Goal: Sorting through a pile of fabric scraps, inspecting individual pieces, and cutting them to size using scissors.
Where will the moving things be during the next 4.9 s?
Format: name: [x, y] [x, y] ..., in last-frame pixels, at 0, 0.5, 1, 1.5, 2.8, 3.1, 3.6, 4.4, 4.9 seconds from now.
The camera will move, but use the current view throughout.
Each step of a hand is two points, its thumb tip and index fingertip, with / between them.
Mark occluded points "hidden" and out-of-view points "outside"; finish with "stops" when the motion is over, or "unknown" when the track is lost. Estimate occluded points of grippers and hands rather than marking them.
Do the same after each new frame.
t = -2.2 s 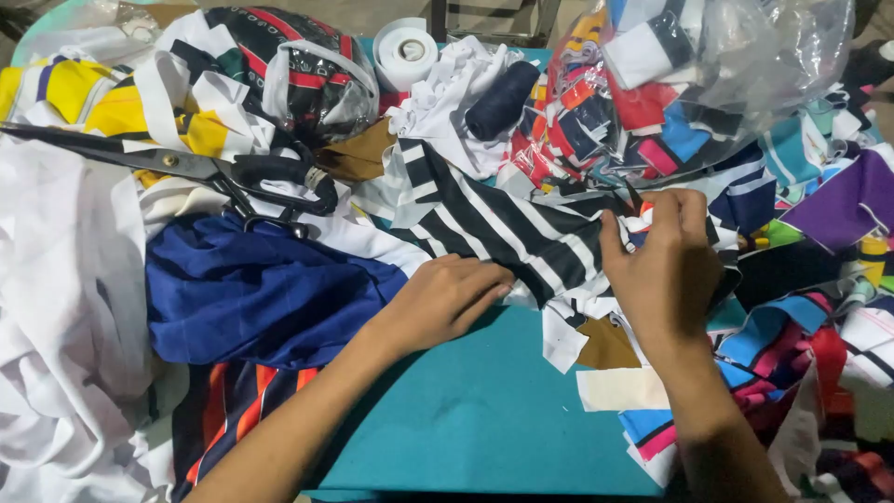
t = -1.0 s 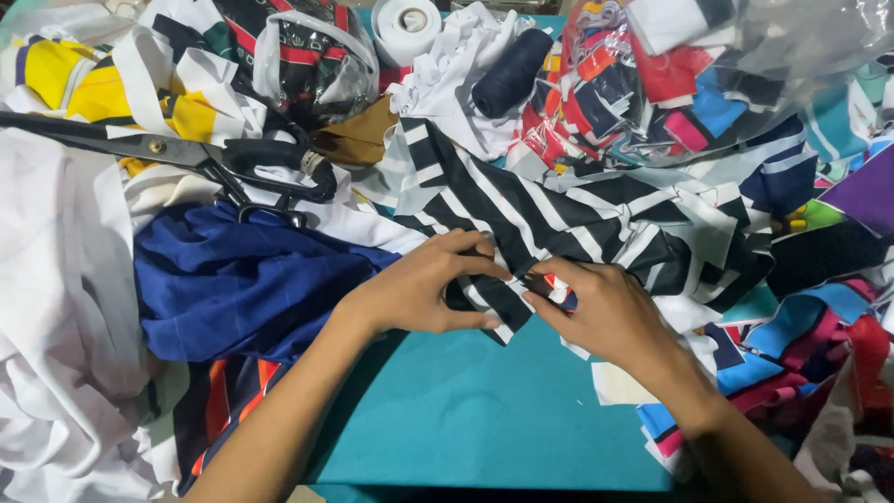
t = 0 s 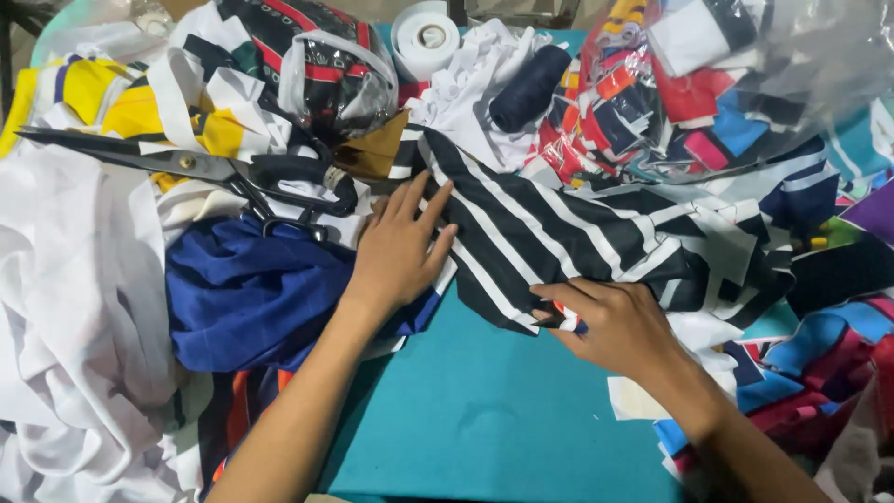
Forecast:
black and white striped fabric piece: [503, 238] [499, 233] [489, 286] [478, 267] [498, 266] [481, 256] [494, 270] [505, 259] [501, 223]
small thread snips with fabric-wrapped handle: [562, 317] [584, 288] [512, 406] [549, 309] [658, 227] [656, 229] [561, 290] [568, 297] [603, 266]
left hand: [454, 228]/[450, 183] [439, 216]/[440, 186] [496, 249]/[478, 201] [430, 195]/[452, 184] [444, 212]/[441, 212] [402, 202]/[400, 190] [482, 232]/[469, 190] [475, 244]/[487, 246] [502, 305]/[505, 287]
right hand: [544, 315]/[542, 296] [572, 283]/[568, 267] [513, 387]/[501, 382] [526, 302]/[528, 289] [614, 227]/[609, 186] [619, 225]/[617, 190] [543, 292]/[544, 278] [545, 297]/[540, 280] [577, 253]/[581, 273]

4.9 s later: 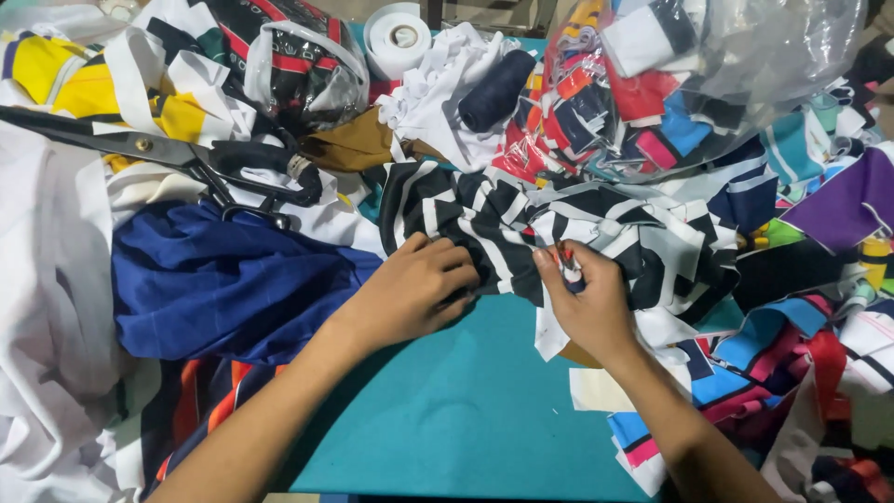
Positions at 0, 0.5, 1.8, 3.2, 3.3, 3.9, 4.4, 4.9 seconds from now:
black and white striped fabric piece: [468, 224] [465, 219] [509, 278] [495, 340] [494, 337] [488, 321] [493, 328] [491, 331]
small thread snips with fabric-wrapped handle: [566, 267] [565, 277] [563, 288] [542, 287] [536, 288] [520, 301] [511, 297] [529, 292]
left hand: [468, 305]/[471, 287] [425, 227]/[433, 221] [490, 291]/[509, 255] [458, 276]/[449, 244] [449, 272]/[447, 256] [433, 217]/[436, 171] [490, 294]/[481, 229] [470, 254]/[458, 212]
right hand: [541, 254]/[545, 274] [524, 267]/[520, 290] [524, 290]/[530, 281] [516, 286]/[522, 263] [518, 295]/[522, 262] [502, 306]/[504, 274] [510, 313]/[499, 268] [522, 298]/[526, 271]

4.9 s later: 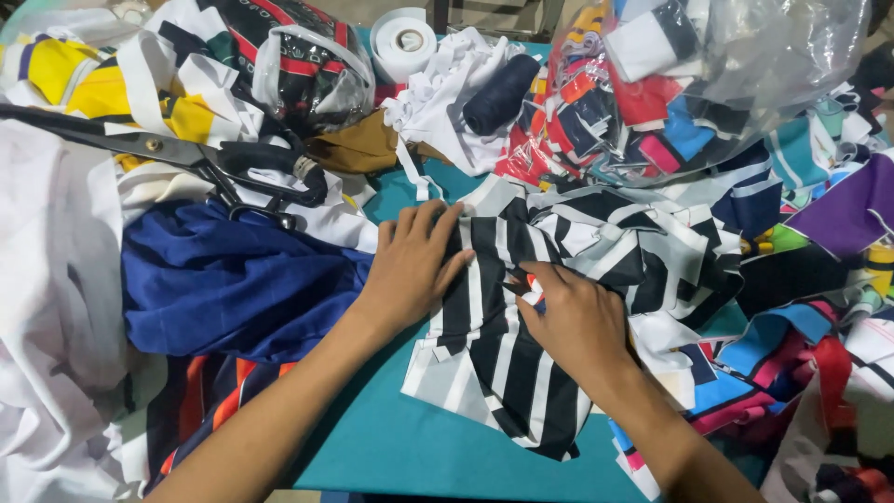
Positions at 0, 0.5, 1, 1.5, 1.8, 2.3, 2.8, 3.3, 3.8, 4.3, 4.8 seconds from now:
black and white striped fabric piece: [492, 328] [495, 350] [498, 329] [495, 311] [495, 273] [490, 247] [488, 261] [482, 272] [476, 276] [480, 285] [474, 284]
small thread snips with fabric-wrapped handle: [529, 289] [536, 297] [563, 271] [534, 293] [554, 275] [509, 336] [518, 368] [522, 392] [530, 306] [557, 286] [549, 298]
left hand: [471, 252]/[459, 209] [460, 280]/[463, 276] [455, 247]/[477, 232] [487, 298]/[483, 235] [482, 258]/[446, 192] [471, 247]/[442, 198] [477, 252]/[446, 190] [481, 246]/[437, 181] [466, 371]/[486, 241] [495, 358]/[499, 250] [467, 372]/[483, 240]
right hand: [522, 296]/[526, 269] [512, 297]/[531, 295] [535, 263]/[527, 261] [519, 299]/[523, 274] [535, 261]/[535, 241] [497, 337]/[502, 321] [487, 382]/[488, 373] [492, 410]/[482, 410] [520, 313]/[518, 298] [529, 279]/[533, 284] [520, 287]/[523, 288]

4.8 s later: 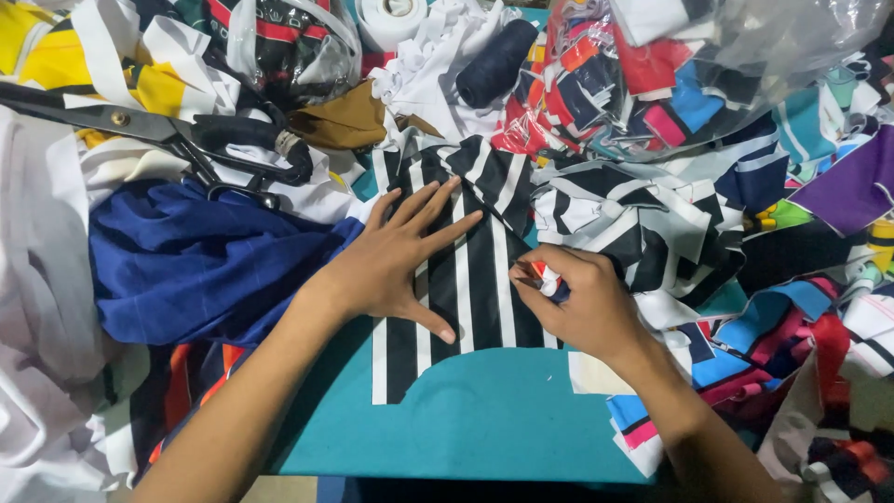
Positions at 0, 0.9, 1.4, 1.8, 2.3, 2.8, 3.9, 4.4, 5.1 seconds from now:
black and white striped fabric piece: [467, 265] [463, 263] [462, 249] [456, 250] [454, 247] [449, 208] [462, 191] [465, 194] [459, 187]
small thread snips with fabric-wrapped handle: [545, 279] [542, 278] [540, 270] [536, 280] [533, 303] [551, 268] [600, 238] [618, 232] [605, 248]
left hand: [460, 357]/[476, 219] [491, 334]/[494, 236] [492, 312]/[496, 209] [471, 316]/[481, 214] [415, 339]/[409, 284] [423, 242]/[433, 233] [395, 164]/[391, 184] [411, 174]/[402, 171] [369, 154]/[378, 138]
right hand: [515, 269]/[518, 270] [516, 278]/[521, 260] [518, 274]/[525, 259] [519, 284]/[519, 264] [516, 315]/[508, 295] [528, 263]/[522, 256] [566, 220]/[564, 230] [591, 211]/[578, 206] [575, 221]/[572, 222]

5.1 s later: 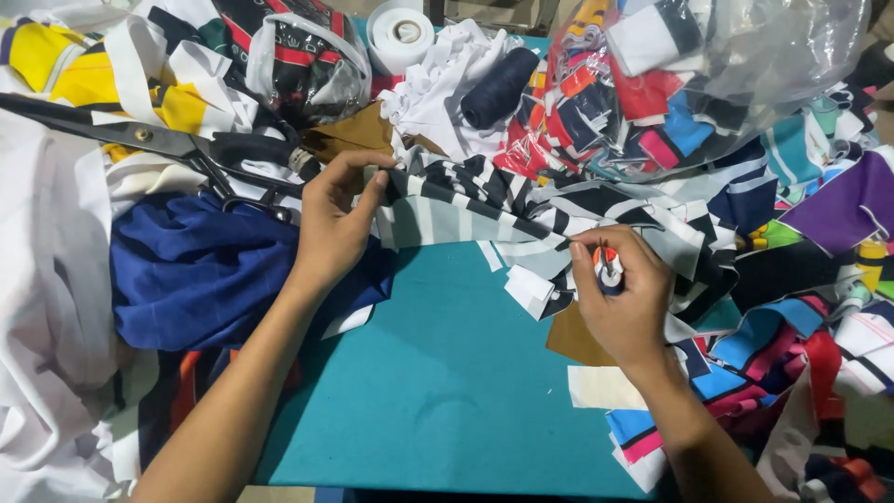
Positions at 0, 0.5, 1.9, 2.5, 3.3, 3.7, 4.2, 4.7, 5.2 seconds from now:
black and white striped fabric piece: [468, 207] [457, 235] [460, 247] [496, 226] [507, 277] [422, 173] [382, 168] stops
small thread snips with fabric-wrapped handle: [608, 267] [548, 322] [515, 326] [600, 281] [555, 290] [463, 218] [311, 291] [510, 274] [486, 282]
royal blue fabric piece with white trim: [210, 274] [210, 274] [210, 274] [210, 274] [210, 274] [210, 274] [178, 304] [362, 218] [488, 223]
left hand: [382, 175]/[392, 160] [341, 174]/[351, 159] [411, 206]/[398, 203] [451, 225]/[439, 177] [499, 286]/[515, 247] [314, 326]/[252, 245] [223, 315]/[223, 287] [261, 292]/[148, 226] [214, 292]/[189, 239]
right hand: [578, 241]/[575, 242] [509, 321]/[508, 321] [508, 329]/[505, 322] [603, 238]/[600, 233] [533, 271]/[530, 289] [433, 165]/[466, 195] [256, 335]/[255, 255] [527, 182]/[514, 186] [639, 266]/[709, 220]

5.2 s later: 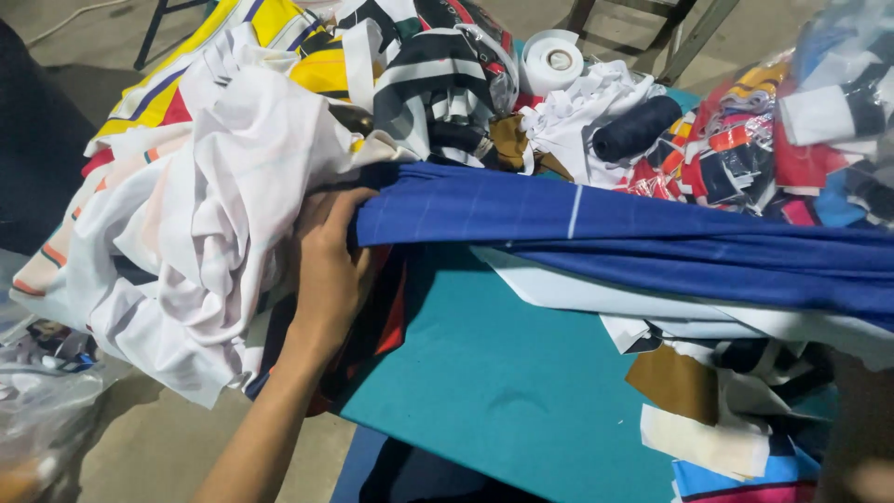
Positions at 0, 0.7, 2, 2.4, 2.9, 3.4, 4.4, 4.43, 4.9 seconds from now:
small thread snips with fabric-wrapped handle: [615, 292] [574, 296] hidden hidden [779, 296] hidden hidden hidden hidden
royal blue fabric piece with white trim: [629, 240] [568, 260] [679, 303] [731, 336] [669, 273] [729, 277] [622, 280] stops
left hand: [377, 234]/[378, 184] [491, 312]/[522, 264] [406, 220]/[408, 194] [588, 368]/[624, 284] [616, 229]/[618, 256] [618, 266]/[618, 229] [487, 174]/[495, 212] [481, 170]/[490, 210] [516, 190]/[525, 192]
right hand: [775, 317]/[869, 290] [549, 302]/[543, 276] [761, 330]/[778, 325] [711, 279]/[720, 256] [726, 270]/[733, 242] [752, 259]/[752, 261] [748, 267]/[741, 260] [756, 263]/[744, 258] [757, 262]/[729, 248]

